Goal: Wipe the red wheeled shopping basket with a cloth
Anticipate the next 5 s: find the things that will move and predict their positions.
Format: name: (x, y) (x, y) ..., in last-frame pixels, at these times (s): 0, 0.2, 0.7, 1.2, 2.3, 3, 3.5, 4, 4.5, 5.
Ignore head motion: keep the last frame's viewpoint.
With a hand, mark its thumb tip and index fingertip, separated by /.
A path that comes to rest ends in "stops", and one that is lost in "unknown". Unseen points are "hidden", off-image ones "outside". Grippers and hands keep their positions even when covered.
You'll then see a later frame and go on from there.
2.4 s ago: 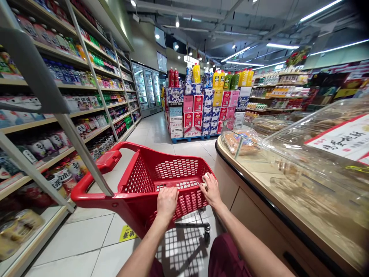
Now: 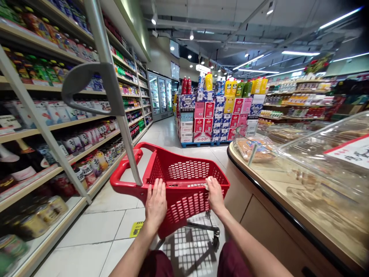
red wheeled shopping basket: (176, 185) (178, 184) (175, 184) (175, 183) (176, 181) (177, 182) (175, 184) (176, 180) (177, 176) (172, 182)
small white cloth: (207, 184) (178, 186) (148, 181) (188, 181) (218, 183) (213, 189) (197, 194) (174, 193) (141, 179) (126, 133)
left hand: (165, 196)/(167, 181) (163, 197)/(166, 184) (133, 196)/(133, 179) (161, 196)/(164, 180) (184, 201)/(185, 185) (180, 206)/(182, 189) (170, 214)/(173, 197) (132, 195)/(120, 183) (124, 175)/(134, 164) (123, 185)/(133, 170)
right hand: (206, 188)/(200, 179) (186, 192)/(179, 181) (153, 189)/(149, 179) (190, 188)/(184, 180) (221, 195)/(217, 183) (217, 201)/(212, 192) (201, 201)/(195, 195) (178, 197)/(170, 190) (141, 180)/(135, 177) (130, 141)/(123, 141)

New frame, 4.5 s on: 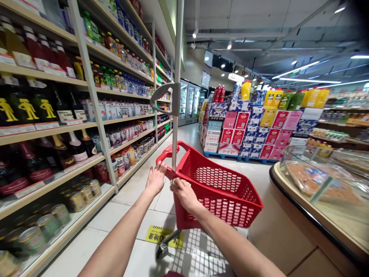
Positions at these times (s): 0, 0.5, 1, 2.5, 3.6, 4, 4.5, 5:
red wheeled shopping basket: (210, 189) (205, 195) (212, 198) (209, 190) (204, 187) (204, 186) (203, 189) (201, 192)
small white cloth: (175, 184) (172, 134) (176, 165) (209, 193) (244, 210) (255, 205) (267, 211) (250, 204)
left hand: (159, 175)/(168, 166) (157, 186)/(168, 172) (160, 190)/(171, 174) (193, 195)/(197, 184) (218, 207)/(219, 192) (223, 211)/(223, 194) (224, 214)/(224, 197) (223, 218)/(224, 201)
right hand: (174, 184)/(169, 180) (175, 143)/(168, 141) (179, 169)/(171, 165) (213, 206)/(206, 198) (248, 217)/(240, 206) (260, 219)/(252, 209) (272, 223)/(261, 214) (261, 215)/(251, 201)

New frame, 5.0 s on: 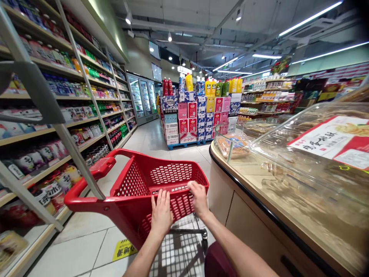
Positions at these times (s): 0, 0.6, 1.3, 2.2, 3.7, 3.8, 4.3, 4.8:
small white cloth: (190, 185) (203, 181) (201, 182) (169, 189) (131, 195) (133, 195) (186, 182) (196, 180)
left hand: (168, 208)/(169, 192) (166, 211)/(168, 193) (167, 212)/(169, 194) (155, 211)/(156, 194) (114, 219)/(117, 198) (116, 218)/(118, 198) (151, 208)/(152, 192) (164, 206)/(163, 191)
right hand: (199, 190)/(191, 182) (202, 188)/(196, 180) (201, 192)/(194, 181) (182, 198)/(172, 189) (142, 205)/(133, 194) (145, 203)/(135, 194) (186, 192)/(178, 183) (200, 189)/(193, 179)

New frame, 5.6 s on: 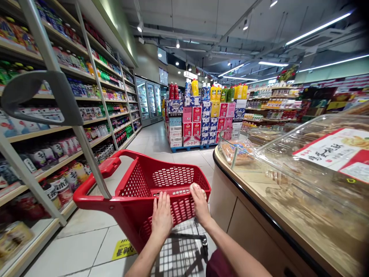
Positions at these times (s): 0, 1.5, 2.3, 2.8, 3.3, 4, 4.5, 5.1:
red wheeled shopping basket: (155, 195) (156, 198) (153, 200) (152, 200) (153, 201) (151, 203) stops
small white cloth: (193, 188) (190, 199) (160, 206) (137, 206) (127, 207) (158, 207) (170, 202) (175, 209)
left hand: (168, 213)/(168, 195) (189, 204)/(188, 190) (153, 208)/(159, 203) (135, 208)/(140, 203) (129, 208)/(136, 199) (152, 207)/(159, 201) (169, 209)/(174, 203) (171, 208)/(176, 202)
right hand: (201, 198)/(194, 186) (193, 192)/(193, 180) (189, 202)/(187, 194) (187, 203)/(185, 196) (188, 204)/(186, 197) (187, 204)/(184, 198) (190, 205)/(187, 198) (193, 205)/(189, 199)

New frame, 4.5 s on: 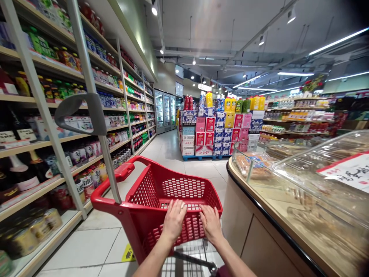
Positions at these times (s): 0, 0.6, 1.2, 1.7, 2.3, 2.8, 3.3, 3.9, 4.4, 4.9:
red wheeled shopping basket: (166, 205) (166, 206) (166, 206) (164, 205) (166, 202) (167, 201) (170, 202) (172, 200) stops
small white cloth: (183, 206) (187, 214) (178, 212) (186, 207) (192, 202) (194, 200) (188, 201) (207, 198) (221, 197) (204, 196)
left hand: (181, 213)/(186, 207) (183, 212)/(188, 207) (173, 212)/(179, 205) (186, 215)/(184, 199) (179, 215)/(177, 202) (179, 214)/(178, 202) (178, 215)/(179, 203) (181, 213)/(181, 201) (184, 212)/(184, 200) (180, 215)/(182, 199)
right hand: (201, 212)/(199, 206) (204, 213)/(201, 207) (205, 212)/(201, 206) (188, 215)/(185, 202) (194, 206)/(190, 201) (199, 207)/(195, 200) (191, 206)/(189, 201) (206, 201)/(203, 197) (217, 199)/(213, 197) (205, 201)/(202, 197)

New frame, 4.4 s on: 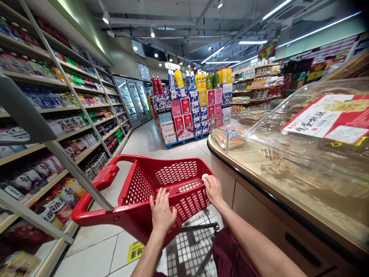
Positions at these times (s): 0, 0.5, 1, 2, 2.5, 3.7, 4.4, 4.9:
red wheeled shopping basket: (157, 196) (158, 195) (161, 193) (161, 193) (160, 192) (161, 193) (163, 193) (164, 192)
small white cloth: (205, 178) (189, 182) (174, 188) (198, 178) (208, 174) (210, 175) (191, 179) (210, 174)
right hand: (202, 181)/(198, 179) (191, 186)/(188, 183) (182, 192)/(178, 187) (199, 185)/(195, 179) (206, 181)/(202, 176) (208, 181)/(204, 176) (196, 185)/(191, 181) (208, 180)/(204, 175)

